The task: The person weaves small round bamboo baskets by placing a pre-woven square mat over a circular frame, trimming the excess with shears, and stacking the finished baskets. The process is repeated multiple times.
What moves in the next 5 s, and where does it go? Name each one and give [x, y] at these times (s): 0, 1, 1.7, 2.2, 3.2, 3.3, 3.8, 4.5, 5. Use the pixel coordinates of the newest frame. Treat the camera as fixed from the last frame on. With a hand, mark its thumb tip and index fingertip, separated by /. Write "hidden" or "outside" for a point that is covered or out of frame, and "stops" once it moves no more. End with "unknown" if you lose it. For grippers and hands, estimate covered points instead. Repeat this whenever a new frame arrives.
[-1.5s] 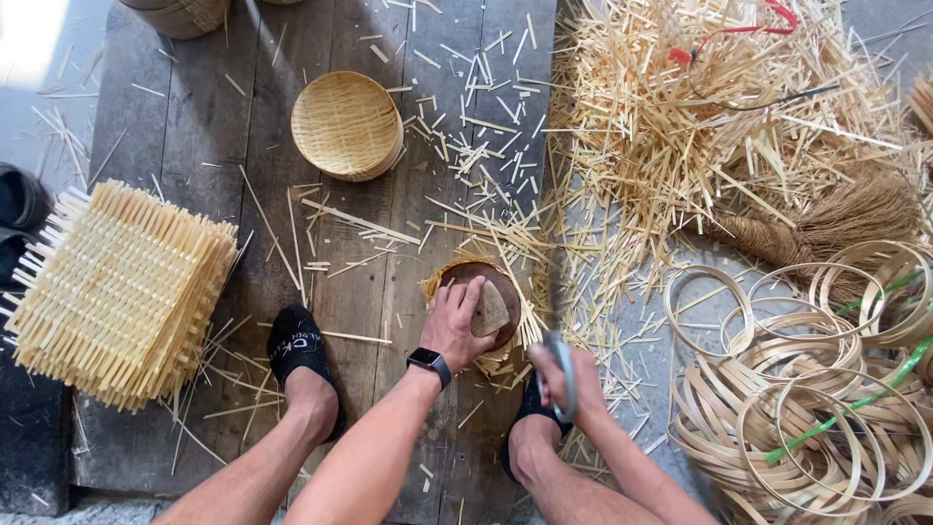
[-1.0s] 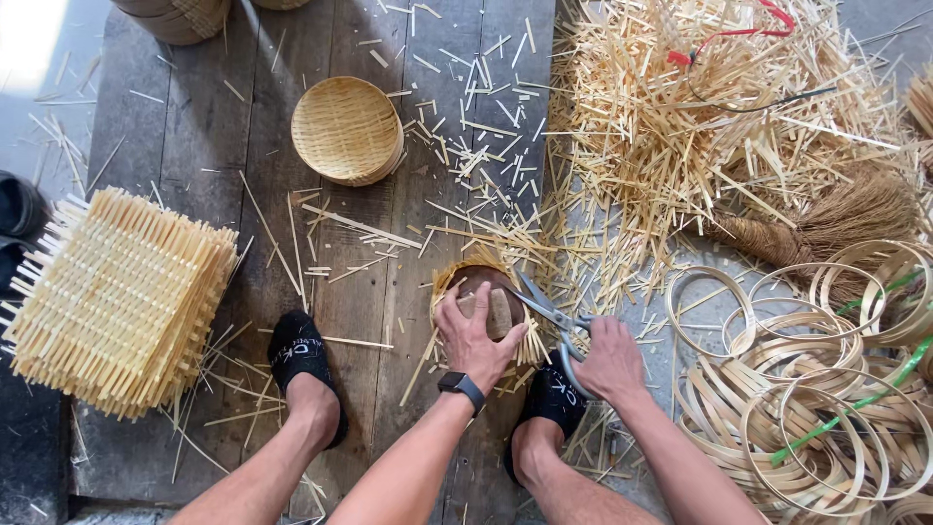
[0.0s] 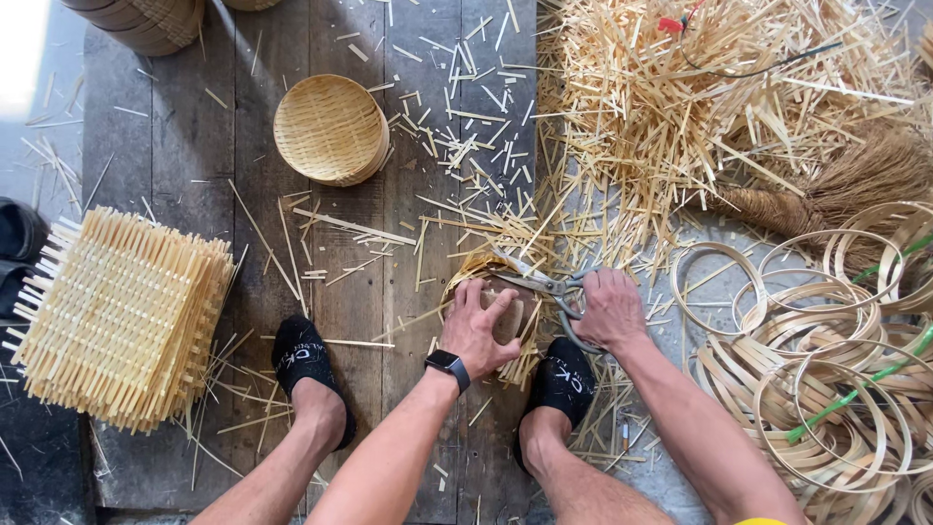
large metal shears: [558, 289] [556, 295] [556, 292] [552, 294] [546, 293] [546, 294] [553, 294] [612, 272] [612, 272]
round wooden mold with block handle: [488, 306] [488, 310] [487, 315] [486, 319] [479, 317] [479, 318] [481, 319] [499, 333] [497, 332]
small round bamboo basket: [487, 303] [485, 309] [483, 317] [483, 319] [478, 317] [477, 318] [480, 320] [500, 331] [497, 332]
left hand: [515, 343]/[514, 293] [512, 337]/[511, 292] [498, 343]/[482, 279] [477, 353]/[509, 301] [508, 346]/[478, 276] [506, 347]/[481, 276] [487, 363]/[513, 301] [492, 282]/[485, 278] [491, 283]/[479, 278]
right hand: [580, 305]/[594, 294] [575, 304]/[591, 293] [565, 314]/[593, 292] [567, 312]/[587, 291] [560, 313]/[579, 290] [561, 309]/[579, 295] [566, 307]/[584, 294] [531, 316]/[531, 318] [531, 296]/[535, 304]

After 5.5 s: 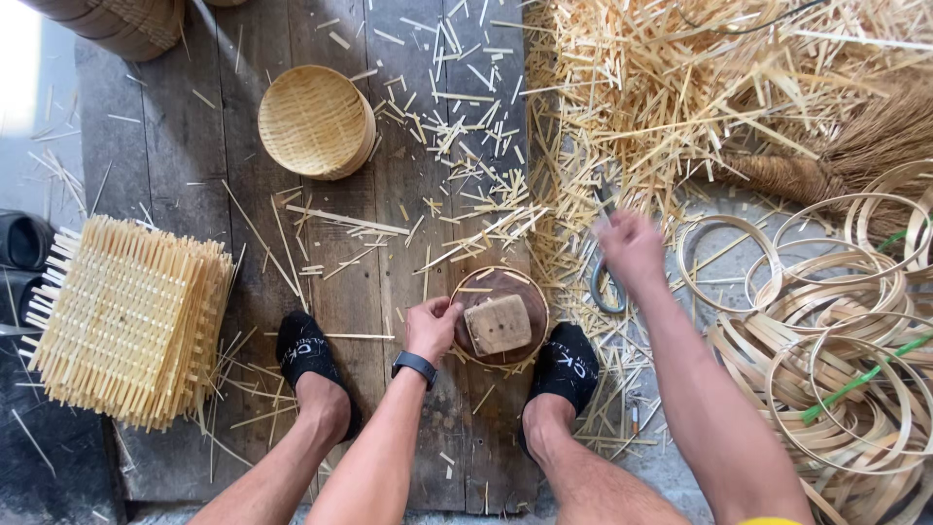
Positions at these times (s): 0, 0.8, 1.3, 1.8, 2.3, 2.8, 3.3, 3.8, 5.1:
round wooden mold with block handle: [499, 316] [507, 295] [520, 312] [533, 323] [537, 343] [542, 342] [547, 337] [522, 319] [495, 304]
small round bamboo basket: [499, 316] [507, 295] [506, 295] [469, 301] [442, 294] [331, 123] [312, 111] [313, 101] [313, 101]
woven bamboo mat (basket body): hidden hidden hidden hidden hidden hidden [127, 319] [127, 319] [106, 337]
left hand: [456, 306]/[445, 300] [483, 326]/[489, 324] [485, 329]/[484, 306] [437, 263]/[451, 278] [487, 325]/[469, 293] [345, 186]/[360, 171] [331, 170]/[338, 153] [465, 325]/[490, 317] [108, 352]/[110, 333]
right hand: [600, 226]/[611, 223] [540, 314]/[538, 320] [532, 315]/[553, 291] [549, 327]/[540, 295] [558, 360]/[546, 323] [557, 353]/[547, 315] [558, 345]/[551, 314] [533, 312]/[517, 288] [545, 321]/[535, 326]

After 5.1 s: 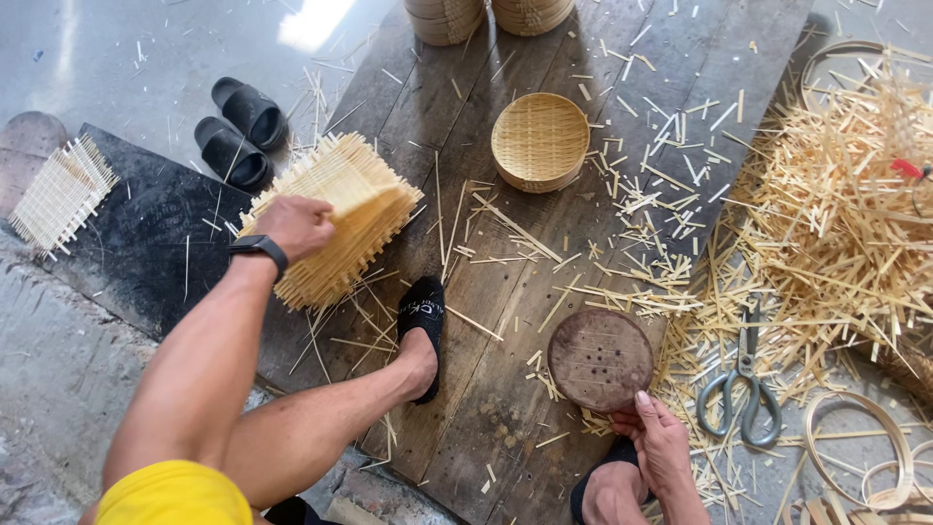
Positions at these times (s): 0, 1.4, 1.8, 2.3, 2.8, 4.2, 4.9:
woven bamboo mat (basket body): [335, 209] [613, 348] [637, 368] [637, 368] [637, 368] [637, 368] [633, 355]
thin bamboo ring: [859, 451] [880, 457] [861, 461] [707, 428] [679, 502] [650, 387] [632, 356]
left hand: [324, 220]/[331, 209] [558, 321]/[536, 288] [547, 289]/[525, 255] [713, 311]/[721, 326] [665, 352]/[676, 382] [600, 287]/[580, 321] [588, 325]/[585, 314]
right hand: [643, 397]/[626, 398] [806, 442]/[846, 442] [826, 484]/[821, 478] outside/[786, 508] [696, 430]/[708, 414] [765, 367]/[715, 385] [692, 374]/[701, 367]

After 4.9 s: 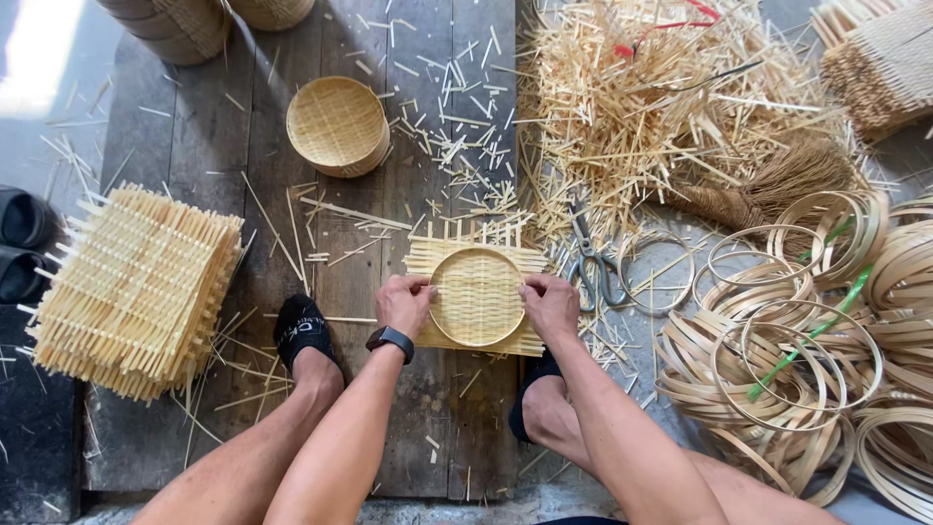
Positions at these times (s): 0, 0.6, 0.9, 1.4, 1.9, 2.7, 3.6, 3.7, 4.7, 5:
large metal shears: [590, 260] [590, 260] [590, 260] [590, 260] [590, 260] [590, 260] [590, 260] [590, 260] [578, 303] [544, 297]
round wooden mold with block handle: hidden hidden hidden hidden hidden hidden hidden hidden [480, 296] [467, 282]
woven bamboo mat (basket body): [477, 295] [477, 292] [471, 292] [470, 293] [469, 300] [483, 296] [478, 285] [478, 273] [476, 297] [466, 286]
left hand: [431, 288]/[425, 280] [433, 288]/[427, 278] [427, 290]/[423, 284] [422, 296]/[417, 286] [425, 302]/[420, 296] [470, 253]/[473, 252] [473, 281]/[472, 251] [471, 288]/[481, 271] [489, 326]/[497, 266] [479, 310]/[453, 249]
right hand: [523, 286]/[527, 277] [526, 284]/[529, 277] [519, 285]/[522, 281] [515, 285]/[518, 282] [516, 292]/[520, 286] [459, 327]/[460, 300] [629, 257]/[642, 245] [668, 268]/[680, 266] [558, 329]/[577, 330] [519, 303]/[524, 324]

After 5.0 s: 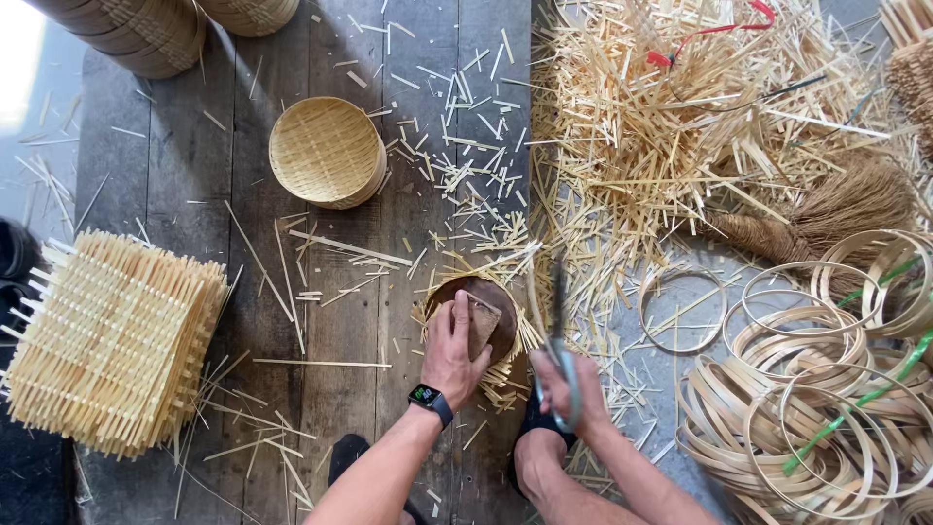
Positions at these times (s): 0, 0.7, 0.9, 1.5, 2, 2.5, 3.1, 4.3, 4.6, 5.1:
large metal shears: [558, 354] [562, 323] [562, 312] [558, 314] [559, 315] [566, 310] [549, 309] [546, 313] [588, 284] [613, 279]
round wooden mold with block handle: [475, 321] [493, 328] [492, 328] [486, 327] [486, 325] [486, 324] [484, 332] [481, 341] [481, 341] [487, 352]
woven bamboo mat (basket body): [475, 324] [492, 329] [490, 331] [484, 329] [483, 328] [485, 323] [482, 331] [481, 341] [480, 341] [489, 351]
left hand: [489, 350]/[458, 287] [489, 360]/[503, 300] [480, 360]/[508, 303] [506, 358]/[507, 309] [497, 369]/[490, 296] [494, 360]/[480, 289] [471, 367]/[505, 317] [471, 382]/[508, 323] [485, 382]/[494, 303] [490, 298]/[483, 293]
right hand: [532, 351]/[538, 370] [582, 335]/[599, 328] [572, 332]/[595, 317] [580, 323]/[590, 314] [580, 323]/[595, 317] [579, 324]/[599, 312] [566, 323]/[585, 315] [564, 326]/[581, 307] [595, 313]/[617, 303] [519, 335]/[526, 335]

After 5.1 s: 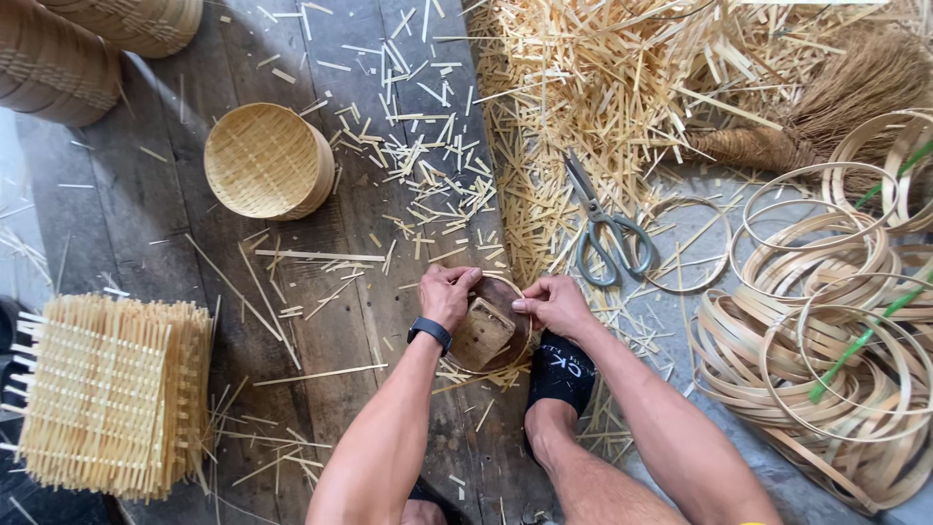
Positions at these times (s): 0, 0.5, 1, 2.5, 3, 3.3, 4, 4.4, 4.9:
round wooden mold with block handle: [485, 327] [479, 318] [479, 304] [540, 343] [542, 333] [537, 340] [453, 307] [455, 297] [455, 297]
woven bamboo mat (basket body): [487, 325] [480, 320] [477, 310] [417, 302] [224, 159] [229, 162] [202, 189] stops
square woven bamboo mat: hidden hidden hidden [118, 391] [118, 391] [118, 391] [118, 391] [115, 381] [106, 375]
left hand: [477, 272]/[470, 267] [432, 309]/[422, 304] [444, 325]/[451, 320] [465, 329]/[466, 306] [276, 211]/[282, 197] [293, 212]/[283, 190] [316, 329]/[277, 307] [167, 418]/[98, 402] [50, 449]/[46, 424]
right hand: [514, 303]/[522, 301] [523, 319]/[527, 315] [526, 321]/[522, 320] [570, 349]/[549, 315] [584, 330]/[553, 324] [571, 341]/[549, 322] [506, 323]/[501, 328] [525, 322]/[516, 324] [531, 319]/[523, 319]

